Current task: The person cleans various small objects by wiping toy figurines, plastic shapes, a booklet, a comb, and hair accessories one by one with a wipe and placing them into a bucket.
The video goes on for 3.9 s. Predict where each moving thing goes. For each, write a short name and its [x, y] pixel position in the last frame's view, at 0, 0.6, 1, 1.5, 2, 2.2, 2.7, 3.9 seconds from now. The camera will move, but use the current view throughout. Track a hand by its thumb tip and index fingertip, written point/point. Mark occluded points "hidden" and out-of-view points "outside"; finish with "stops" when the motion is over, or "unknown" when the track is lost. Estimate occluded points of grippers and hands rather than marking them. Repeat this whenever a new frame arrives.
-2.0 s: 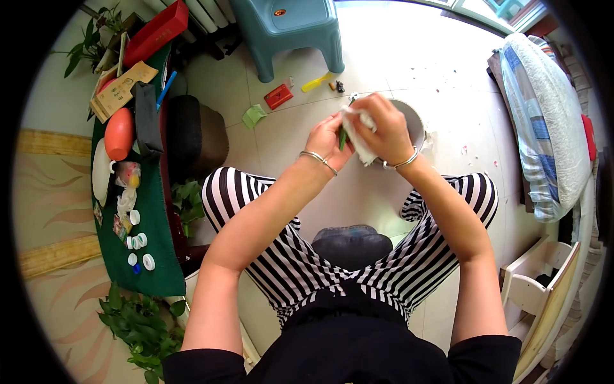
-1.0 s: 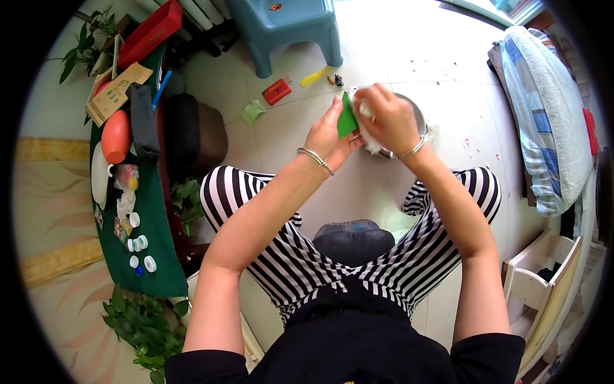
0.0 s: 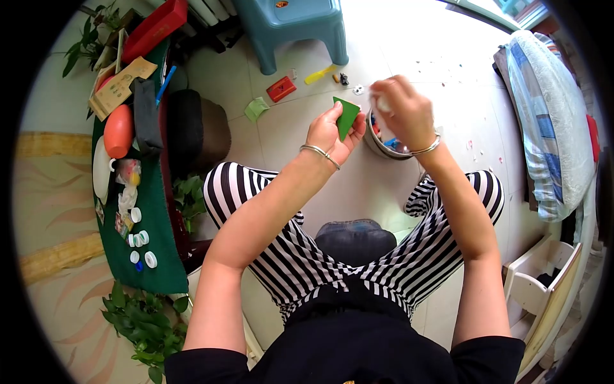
white wipe: [381, 108] [377, 117] [355, 138] [382, 119] [432, 120] [435, 119] [408, 125] [359, 91]
green plastic triangle: [345, 116] [355, 117] [349, 110] [359, 125] [375, 126] [398, 116] [393, 127] hidden
left hand: [339, 103]/[349, 105] [348, 100]/[365, 111] [337, 97]/[365, 100] [356, 110]/[369, 110] [375, 119]/[374, 111] [398, 109]/[397, 104] [394, 119]/[392, 116] [356, 89]/[356, 91]
right hand: [380, 97]/[379, 89] [372, 101]/[374, 92] [361, 132]/[353, 127] [382, 105]/[381, 99] [412, 107]/[417, 110] [416, 107]/[422, 110] [398, 119]/[401, 122] [358, 89]/[364, 88]

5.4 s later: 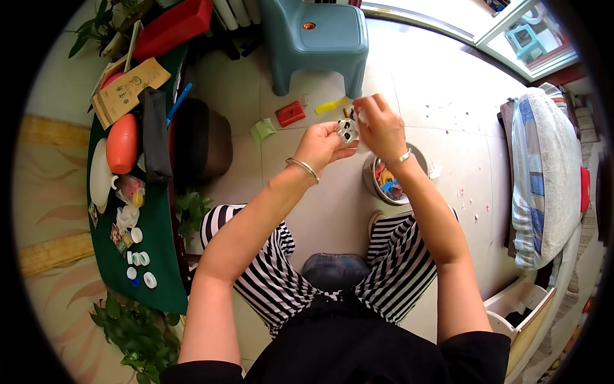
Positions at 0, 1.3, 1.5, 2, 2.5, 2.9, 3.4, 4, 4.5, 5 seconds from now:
white wipe: [362, 119] [347, 131] [333, 149] [359, 120] [396, 166] [405, 182] [391, 161] [377, 141] [361, 125] [362, 131]
white and black toy figurine: [346, 131] [333, 139] [332, 136] [331, 131] [363, 156] [395, 187] hidden hidden hidden hidden
left hand: [344, 135]/[352, 131] [320, 118]/[340, 116] [317, 117]/[336, 116] [311, 110]/[339, 113] [364, 147]/[369, 138] [402, 179]/[403, 175] [388, 177]/[388, 170] [360, 134]/[361, 130] [352, 119]/[349, 115] [352, 109]/[354, 111]
right hand: [363, 115]/[360, 106] [344, 124]/[341, 117] [333, 130]/[329, 124] [347, 119]/[349, 114] [386, 139]/[386, 137] [402, 178]/[403, 175] [400, 179]/[401, 174] [369, 130]/[370, 132] [358, 116]/[362, 120] [356, 115]/[361, 116]

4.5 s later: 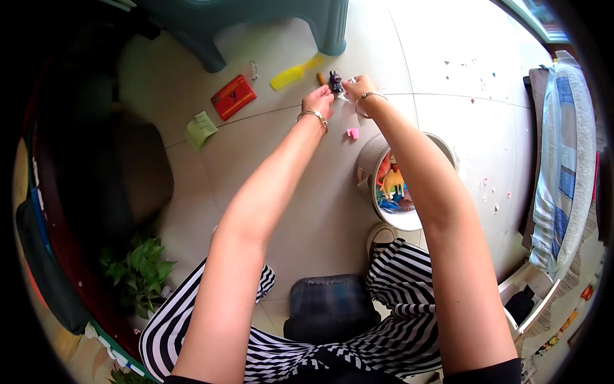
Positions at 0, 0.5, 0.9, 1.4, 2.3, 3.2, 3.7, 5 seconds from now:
white wipe: [347, 98] [351, 123] [427, 327] outside outside [433, 379] outside outside
purple and black toy figurine: [335, 83] [335, 96] [343, 292] outside [373, 375] outside outside outside
left hand: [332, 93]/[327, 85] [328, 86]/[332, 88] [344, 326]/[340, 270] outside/[379, 373] outside/[381, 360] outside outside outside
right hand: [341, 85]/[348, 89] [337, 95]/[346, 94] [476, 336]/[461, 280] outside outside outside/[431, 375] outside outside

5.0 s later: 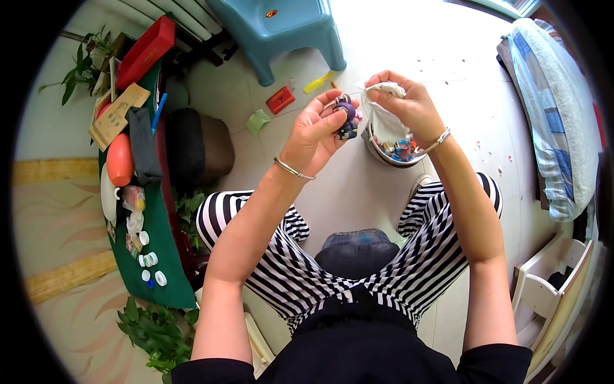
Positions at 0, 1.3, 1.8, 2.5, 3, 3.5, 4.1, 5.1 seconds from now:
white wipe: [386, 113] [372, 131] [409, 143] [427, 167] [376, 154] [336, 117] [337, 101] [391, 129]
purple and black toy figurine: [344, 117] [337, 107] [370, 124] hidden hidden hidden hidden hidden
small orange stick: [334, 84] [334, 84] [334, 84] [334, 84] [334, 84] [334, 84] [329, 86] [377, 129]
left hand: [337, 110]/[342, 91] [323, 99]/[339, 97] [367, 121]/[368, 111] [412, 142]/[406, 124] [364, 135]/[368, 122] [325, 109]/[328, 102] [331, 88]/[335, 88] [372, 128]/[375, 124]
right hand: [371, 95]/[367, 93] [361, 117]/[361, 109] [392, 115]/[387, 116] [416, 141]/[414, 136] [362, 128]/[362, 126] [330, 103]/[332, 103] [332, 89]/[337, 88] [384, 109]/[386, 101]

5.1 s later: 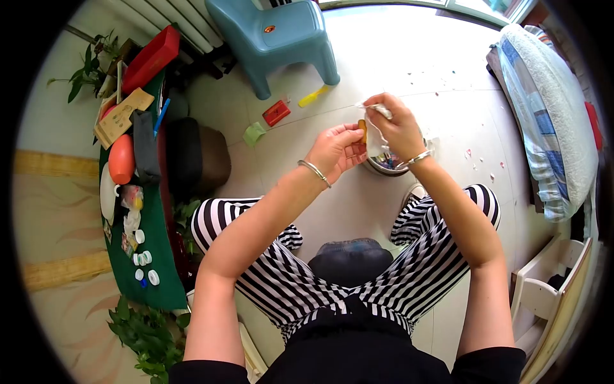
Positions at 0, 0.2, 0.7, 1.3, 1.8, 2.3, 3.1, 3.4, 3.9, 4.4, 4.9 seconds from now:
white wipe: [376, 130] [367, 138] [363, 134] [360, 117] [367, 118] [369, 123] [379, 133] [386, 133] [416, 137] [405, 142] [330, 132]
small orange stick: [363, 131] hidden hidden hidden hidden hidden [359, 108] [365, 113] [397, 121] hidden hidden
left hand: [358, 130]/[361, 127] [355, 132]/[357, 127] [354, 127]/[357, 120] [353, 112]/[353, 111] [349, 110]/[353, 101] [362, 122]/[360, 112] [346, 108]/[348, 107] [357, 111]/[358, 114] [394, 116]/[393, 121] [399, 136]/[398, 134] [323, 124]/[326, 123]
right hand: [369, 111]/[370, 104] [361, 120]/[359, 113] [355, 118]/[353, 111] [352, 107]/[349, 99] [358, 106]/[359, 102] [364, 108]/[365, 101] [368, 114]/[368, 103] [375, 115]/[374, 107] [405, 121]/[406, 119] [398, 127]/[399, 126] [314, 116]/[317, 115]

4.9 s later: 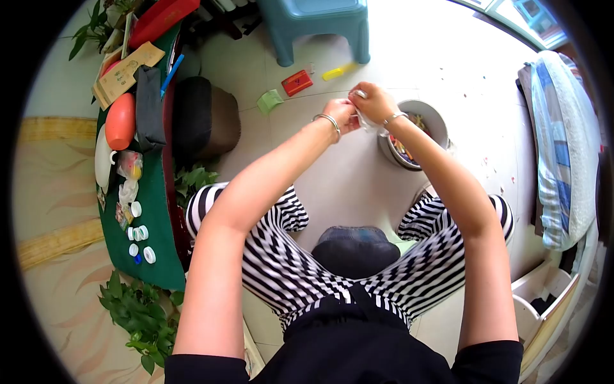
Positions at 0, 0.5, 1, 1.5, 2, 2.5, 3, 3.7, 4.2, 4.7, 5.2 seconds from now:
white wipe: [365, 117] [313, 91] [320, 96] [393, 110] [406, 162] [416, 119] [410, 132] [413, 135] [444, 124] [404, 164] [427, 121]
red booklet: [296, 83] [296, 83] [302, 87] [354, 89] [389, 130] [397, 139] [396, 147] [390, 120] [389, 121] [398, 120] [393, 127]
left hand: [358, 107]/[362, 106] [289, 97]/[288, 95] [293, 92]/[291, 96] [347, 95]/[359, 93] [380, 115]/[414, 127] [381, 122]/[409, 130] [387, 128]/[410, 136] [379, 114]/[393, 113] [375, 115]/[380, 103] [376, 101]/[415, 112] [374, 111]/[412, 124]
right hand: [351, 97]/[353, 95] [305, 85]/[312, 82] [312, 84]/[321, 85] [374, 88]/[376, 90] [398, 136]/[405, 131] [415, 109]/[417, 101] [408, 111]/[410, 100] [412, 126]/[414, 111] [447, 99]/[447, 93] [399, 136]/[403, 125] [428, 98]/[430, 89]

